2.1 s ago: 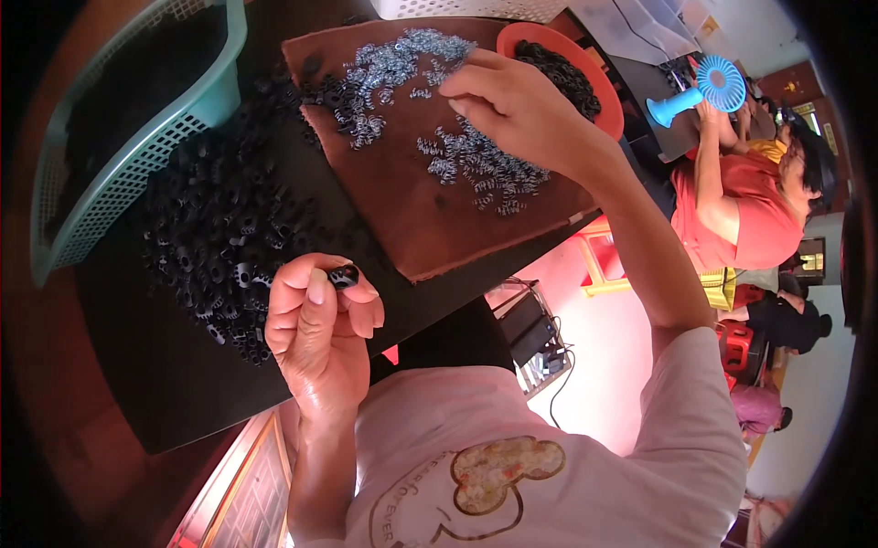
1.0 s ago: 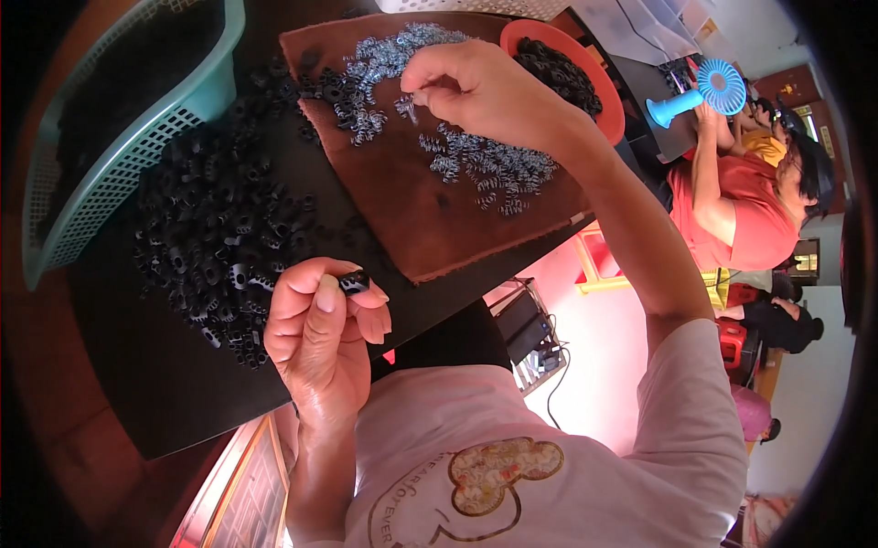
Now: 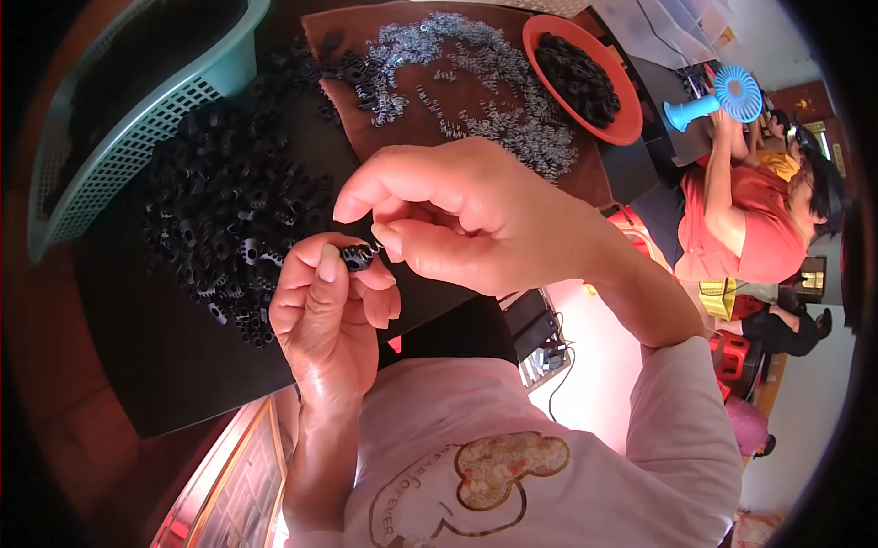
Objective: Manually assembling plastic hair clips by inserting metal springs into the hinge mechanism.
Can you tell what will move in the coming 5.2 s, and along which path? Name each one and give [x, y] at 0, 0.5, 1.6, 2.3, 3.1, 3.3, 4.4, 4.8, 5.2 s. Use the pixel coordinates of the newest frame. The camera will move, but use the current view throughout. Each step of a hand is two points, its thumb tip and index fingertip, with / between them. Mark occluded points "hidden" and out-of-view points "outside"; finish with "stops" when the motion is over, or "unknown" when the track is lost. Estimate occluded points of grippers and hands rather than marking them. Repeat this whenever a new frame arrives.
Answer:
black plastic hair clip half: [355, 256] [355, 257] [383, 272] [353, 258] [366, 256] [370, 261] [392, 274] [390, 274] [407, 260]
small metal spring: [375, 248] [359, 259] [387, 270] [358, 256] hidden hidden hidden hidden hidden
black plastic hair clip half: hidden hidden hidden [331, 170] [383, 235] [388, 245] [397, 265] [393, 267] [413, 254]
left hand: [317, 257]/[351, 240] [315, 257]/[351, 243] [352, 275]/[378, 256] [318, 265]/[358, 249] [337, 267]/[368, 245] [340, 268]/[372, 249] [368, 274]/[390, 269] [366, 274]/[390, 265] [387, 264]/[406, 264]
right hand: [401, 229]/[373, 222] [374, 272]/[351, 228] [354, 169]/[357, 158] [350, 188]/[353, 169] [400, 233]/[400, 220] [411, 236]/[414, 235] [417, 271]/[428, 270] [412, 272]/[419, 270] [420, 271]/[428, 244]

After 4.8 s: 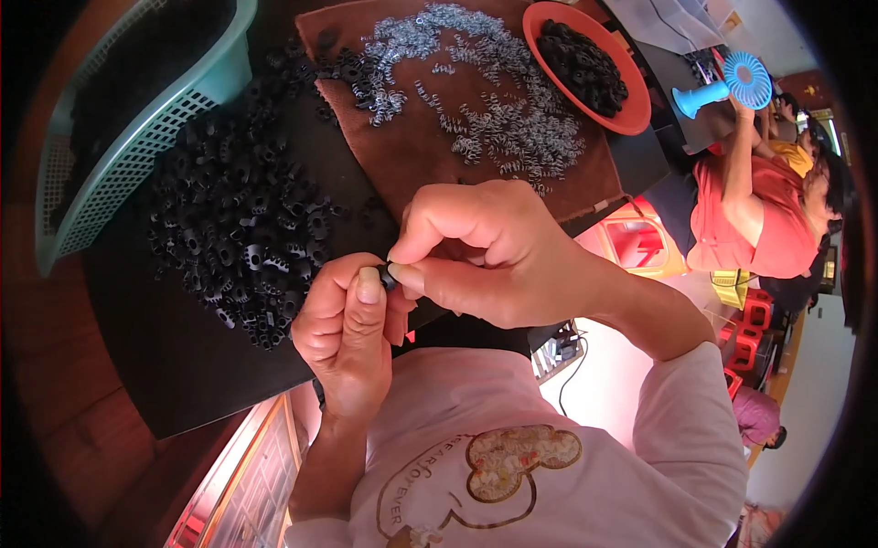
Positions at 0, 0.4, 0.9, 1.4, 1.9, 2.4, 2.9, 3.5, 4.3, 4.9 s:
black plastic hair clip half: [387, 278] [404, 263] [403, 264] [402, 265] [519, 169] hidden hidden hidden hidden hidden
black plastic hair clip half: [390, 271] [409, 258] hidden hidden hidden hidden hidden hidden hidden hidden
black plastic hair clip half: hidden hidden hidden hidden hidden hidden hidden hidden [364, 201] [374, 266]
left hand: [363, 279]/[388, 268] [383, 269]/[404, 267] [391, 273]/[407, 270] [380, 275]/[396, 278] [378, 282]/[405, 258] [390, 284]/[415, 272] [438, 293]/[436, 308] [441, 290]/[434, 308] [377, 271]/[402, 263] [347, 275]/[373, 254]
right hand: [408, 276]/[415, 274] [417, 274]/[424, 246] [424, 280]/[425, 253] [418, 284]/[429, 250] [515, 185]/[534, 147] [602, 82]/[604, 77] [396, 164]/[391, 154] [359, 165]/[339, 159] [384, 215]/[358, 198] [434, 224]/[407, 196]

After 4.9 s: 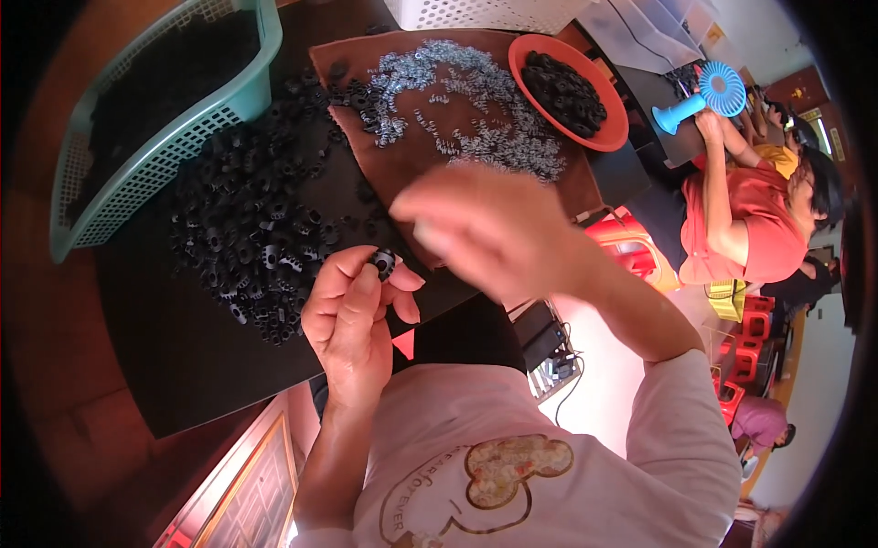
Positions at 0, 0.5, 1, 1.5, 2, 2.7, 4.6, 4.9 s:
small metal spring: hidden hidden [427, 156] [378, 246] [378, 256] [381, 258] hidden hidden
right hand: [435, 224]/[414, 199] [446, 124]/[441, 113] [432, 160]/[433, 152] [393, 254]/[391, 245] [408, 236]/[400, 224] [335, 178]/[344, 174] [424, 259]/[432, 255] [417, 264]/[420, 261]

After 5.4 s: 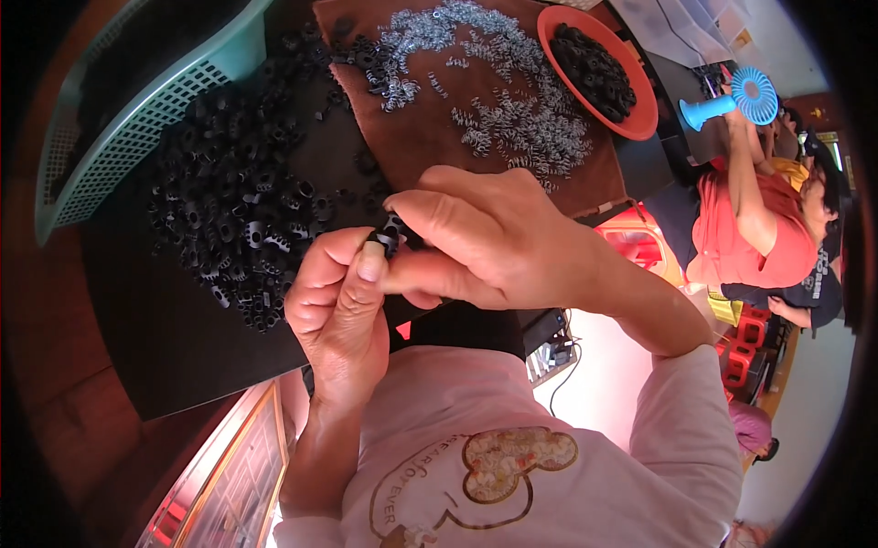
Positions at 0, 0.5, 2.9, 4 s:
red plastic plate: [597, 73] [597, 73] [618, 65] outside
heap of assembled black hair clips: [593, 73] [593, 73] [624, 68] outside
left hand: [366, 255]/[389, 243] [378, 267]/[395, 261] [373, 263]/[402, 252] [382, 267]/[410, 257]
right hand: [401, 282]/[419, 226] [428, 269]/[457, 257] [672, 97]/[669, 88] outside

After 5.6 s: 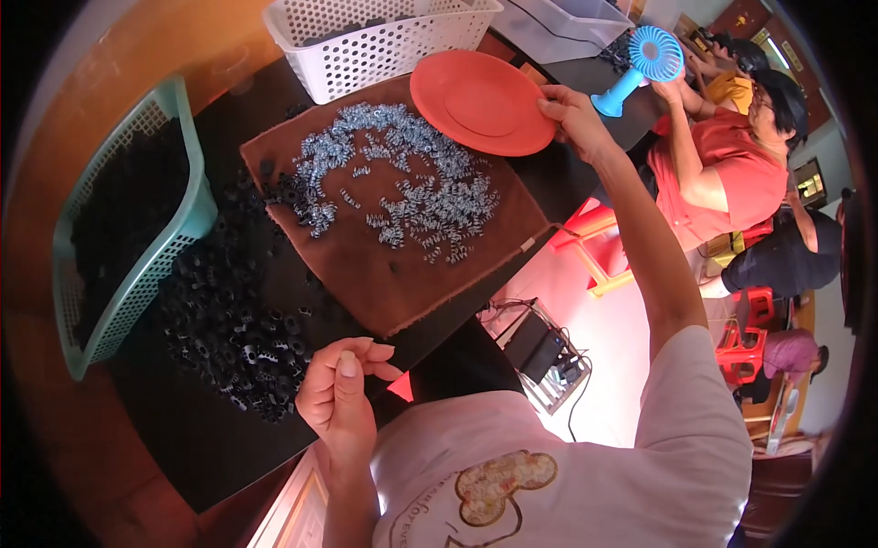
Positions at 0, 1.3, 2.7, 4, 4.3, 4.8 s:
red plastic plate: [483, 103] [500, 85] [471, 115] [512, 96] [487, 95] [476, 106]
pile of small metal springs: [395, 178] [405, 195] [415, 189] [387, 193] [404, 192] [403, 192]
left hand: [345, 359]/[363, 345] [462, 139]/[453, 117] [402, 208]/[408, 160] [473, 181]/[479, 161] [440, 193]/[440, 174] [407, 224]/[414, 183]
right hand: [541, 101]/[532, 96] [517, 114]/[495, 105] [510, 119]/[488, 109] [508, 115]/[485, 101] [498, 116]/[473, 104] [495, 108]/[473, 101]

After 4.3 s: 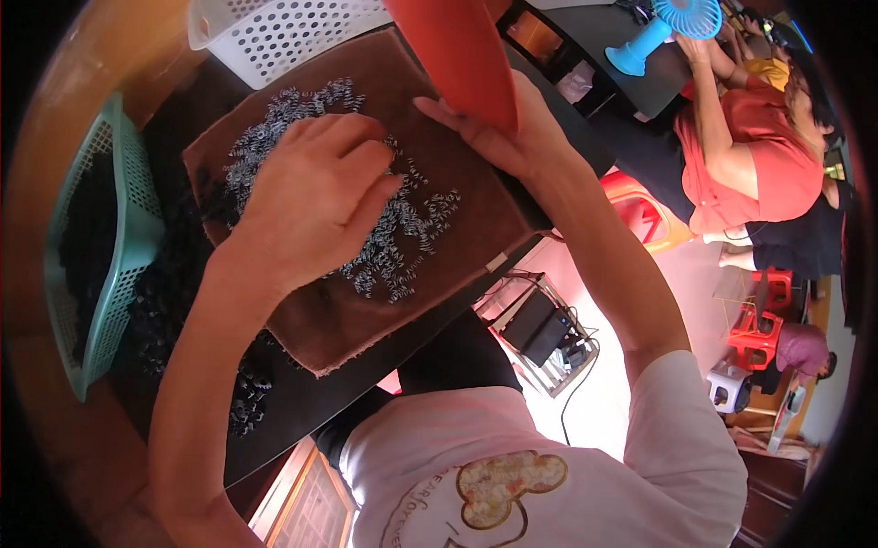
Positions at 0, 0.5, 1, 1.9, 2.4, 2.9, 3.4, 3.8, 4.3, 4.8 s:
red plastic plate: [457, 48] [444, 63] [423, 64] [468, 96] [453, 100] [447, 105] stops
pile of small metal springs: [343, 189] [338, 192] [334, 193] [322, 191] [305, 201] [282, 203] stops
black plastic hair clip half: hidden hidden hidden hidden hidden hidden hidden [229, 340] [259, 410] [262, 424]
left hand: [382, 191]/[381, 166] [340, 236]/[343, 184] [313, 252]/[313, 206] [254, 220]/[247, 205] [302, 302]/[292, 254] [313, 388]/[287, 348] [350, 431]/[332, 418] [334, 431]/[320, 421] [251, 415]/[274, 399] [241, 429]/[267, 423]
right hand: [467, 76]/[435, 62] [462, 66]/[434, 59] [457, 74]/[434, 61] [541, 69]/[532, 56] [490, 63]/[476, 34] [322, 233]/[290, 221] [242, 341]/[226, 340] [244, 339]/[225, 336] [279, 417]/[248, 412] [357, 251]/[338, 245]

